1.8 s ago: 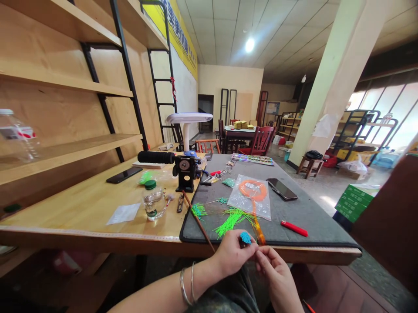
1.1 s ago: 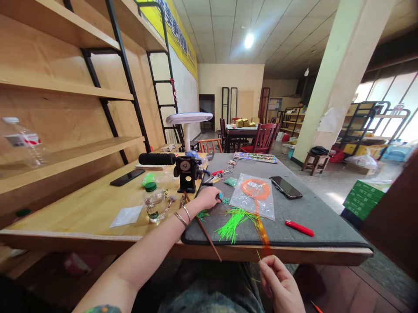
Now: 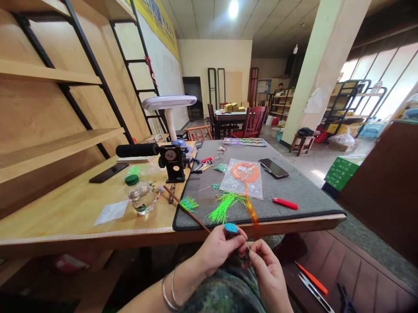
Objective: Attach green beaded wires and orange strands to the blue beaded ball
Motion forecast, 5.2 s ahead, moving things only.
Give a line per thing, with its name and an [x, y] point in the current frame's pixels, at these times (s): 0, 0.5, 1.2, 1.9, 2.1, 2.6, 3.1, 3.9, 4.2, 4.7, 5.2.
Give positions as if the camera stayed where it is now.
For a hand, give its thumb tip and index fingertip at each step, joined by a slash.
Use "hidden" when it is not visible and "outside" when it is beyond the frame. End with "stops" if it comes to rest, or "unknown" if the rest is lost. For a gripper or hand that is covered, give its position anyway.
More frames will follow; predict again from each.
blue beaded ball: [231, 229] [229, 228] [230, 235] [242, 245] [243, 246] [239, 240] [240, 241] [240, 243] [241, 244] [240, 234] [256, 265]
single green wire: [248, 247] [247, 247] [247, 246] [260, 239] [262, 240] [257, 255] [257, 254] [257, 251] [257, 252] [261, 247] [265, 242]
left hand: [250, 236]/[246, 240] [249, 237]/[244, 239] [248, 241]/[248, 244] [256, 245]/[259, 246] [260, 249]/[259, 257] [259, 249]/[257, 251] [260, 250]/[259, 251] [256, 250]/[259, 251] [258, 252]/[255, 252] [251, 234]/[251, 239] [258, 259]/[270, 249]
right hand: [250, 251]/[250, 259] [248, 248]/[249, 257] [251, 246]/[248, 248] [264, 241]/[264, 249] [266, 243]/[265, 251] [263, 255]/[262, 266] [261, 255]/[262, 266] [258, 254]/[260, 263] [258, 254]/[255, 257] [268, 254]/[272, 265] [266, 252]/[267, 263]

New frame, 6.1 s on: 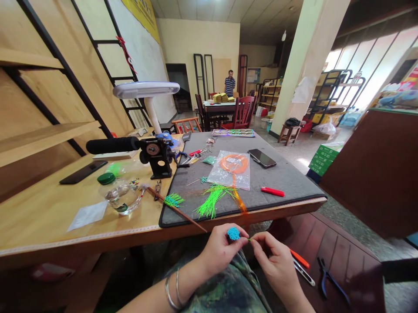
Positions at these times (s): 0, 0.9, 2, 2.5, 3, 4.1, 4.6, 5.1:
blue beaded ball: [233, 234] [239, 251] [227, 231] [226, 233] [229, 230] [234, 234] [237, 237] [234, 232]
orange-handled awl: [299, 258] [299, 258] hidden [291, 253] [281, 244] [252, 243] [251, 249] [251, 244]
left hand: [246, 239]/[247, 239] [244, 245]/[250, 243] [242, 233]/[239, 238] [242, 236]/[239, 242] [244, 232]/[241, 237] [246, 236]/[244, 242] stops
right hand: [252, 240]/[251, 246] [249, 237]/[246, 246] [284, 228]/[283, 233] [295, 255]/[294, 256] [283, 249]/[278, 248] [253, 248]/[246, 240] [254, 256]/[245, 245] [253, 249]/[246, 240]

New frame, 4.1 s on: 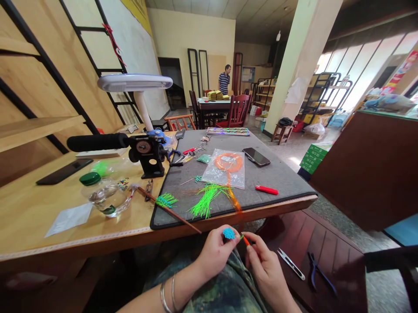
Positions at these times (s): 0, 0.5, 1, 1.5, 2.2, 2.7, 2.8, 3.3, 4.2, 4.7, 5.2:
blue beaded ball: [229, 234] [231, 236] [229, 232] [234, 231] [231, 233] [230, 230] [230, 230] [231, 235] [238, 256] [233, 244] [228, 240]
orange-handled awl: [247, 243] [246, 248] [246, 243] [250, 247] [244, 239] [247, 242] [248, 244] [254, 248] [265, 271] [263, 247] [278, 190]
left hand: [241, 235]/[238, 241] [236, 237]/[238, 241] [240, 236]/[238, 242] [237, 237]/[239, 242] [236, 233]/[238, 238] [241, 232]/[238, 239] [241, 233]/[239, 239] [243, 241]/[243, 243] [252, 267]/[252, 267] [248, 254]/[246, 257] [245, 249]/[242, 252]
right hand: [248, 247]/[241, 239] [249, 255]/[239, 243] [247, 247]/[240, 239] [251, 251]/[239, 244] [244, 245]/[240, 243] [246, 246]/[241, 245] [247, 247]/[241, 246] [253, 249]/[247, 253] [261, 272]/[258, 284] [263, 248]/[257, 248] [278, 190]/[275, 186]

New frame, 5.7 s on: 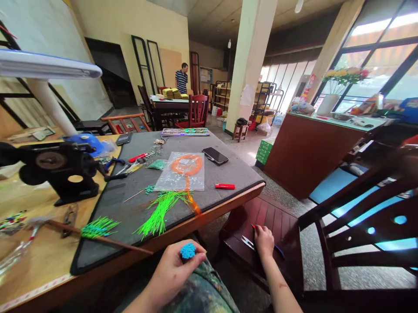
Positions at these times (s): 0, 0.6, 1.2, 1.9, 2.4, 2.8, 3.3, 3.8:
blue beaded ball: [187, 251] [182, 248] [184, 240] [187, 242] [189, 241] [192, 246] [198, 255] [200, 254]
single green wire: hidden hidden hidden hidden hidden [205, 244] [209, 241] [220, 241]
orange-handled awl: [254, 228] [256, 237] stops
blue-handled pliers: [278, 250] [269, 242] [209, 258] [189, 267] [198, 266] [199, 261] [199, 258] [219, 263]
left hand: [207, 253]/[203, 259] [204, 250]/[201, 255] [205, 243]/[203, 249] [203, 245]/[202, 248] [205, 246]/[203, 248] [206, 250]/[202, 255] [206, 259]/[202, 267] [207, 250]/[214, 247]
right hand: [257, 226]/[255, 227] [270, 251]/[273, 242] [230, 256]/[231, 244] [219, 263]/[218, 250] [216, 266]/[216, 262] [217, 264]/[218, 262] [219, 259]/[216, 260] [231, 261]/[231, 257]

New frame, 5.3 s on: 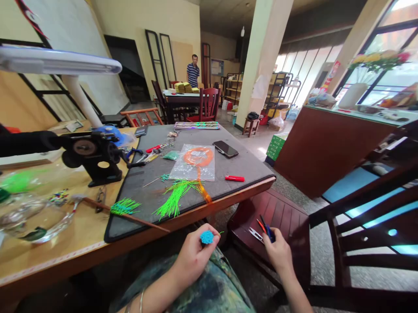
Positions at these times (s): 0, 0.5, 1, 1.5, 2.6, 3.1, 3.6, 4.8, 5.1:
blue beaded ball: [206, 237] [201, 234] [199, 230] [199, 230] [202, 234] [202, 232] stops
blue-handled pliers: [269, 232] [279, 236] [281, 241] stops
silver thread snips: [257, 236] [257, 236] [254, 233] [232, 233] [224, 239] [246, 228] [256, 233] [257, 238] [257, 238]
red lighter: [234, 178] [234, 178] [234, 178] [234, 178] [234, 178] [234, 178] [234, 178] [226, 236] [224, 237]
right hand: [264, 236]/[266, 235] [280, 239]/[284, 239] [260, 238]/[257, 239] [238, 236]/[233, 235] [226, 243]/[226, 253] [244, 234]/[246, 238] [257, 229]/[256, 229] [226, 223]/[226, 242] [225, 224]/[224, 242]

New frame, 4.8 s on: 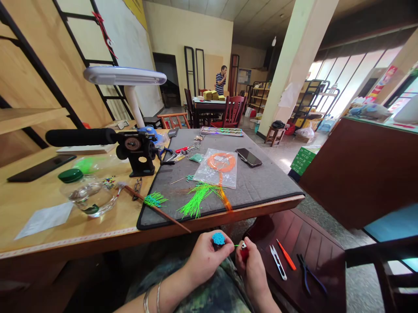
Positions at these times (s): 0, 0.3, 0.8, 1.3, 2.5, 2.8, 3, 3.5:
single green wire: [236, 246] [236, 247] [236, 246] [236, 245] [229, 240] [229, 242] [231, 243] [230, 246]
red lighter: [244, 251] [241, 251] [241, 252] [250, 243] [256, 188] stops
left hand: [234, 245]/[233, 250] [234, 246]/[232, 250] [234, 245]/[232, 250] [234, 245]/[231, 249] [233, 246]/[227, 241] [234, 248]/[228, 241] [231, 250]/[229, 241] [230, 247]/[229, 247]
right hand: [245, 237]/[242, 258] [243, 237]/[241, 257] [242, 237]/[239, 260] [255, 230]/[245, 244] [239, 247]/[230, 240] [237, 244]/[230, 243] [237, 244]/[234, 246] [235, 249]/[232, 249]

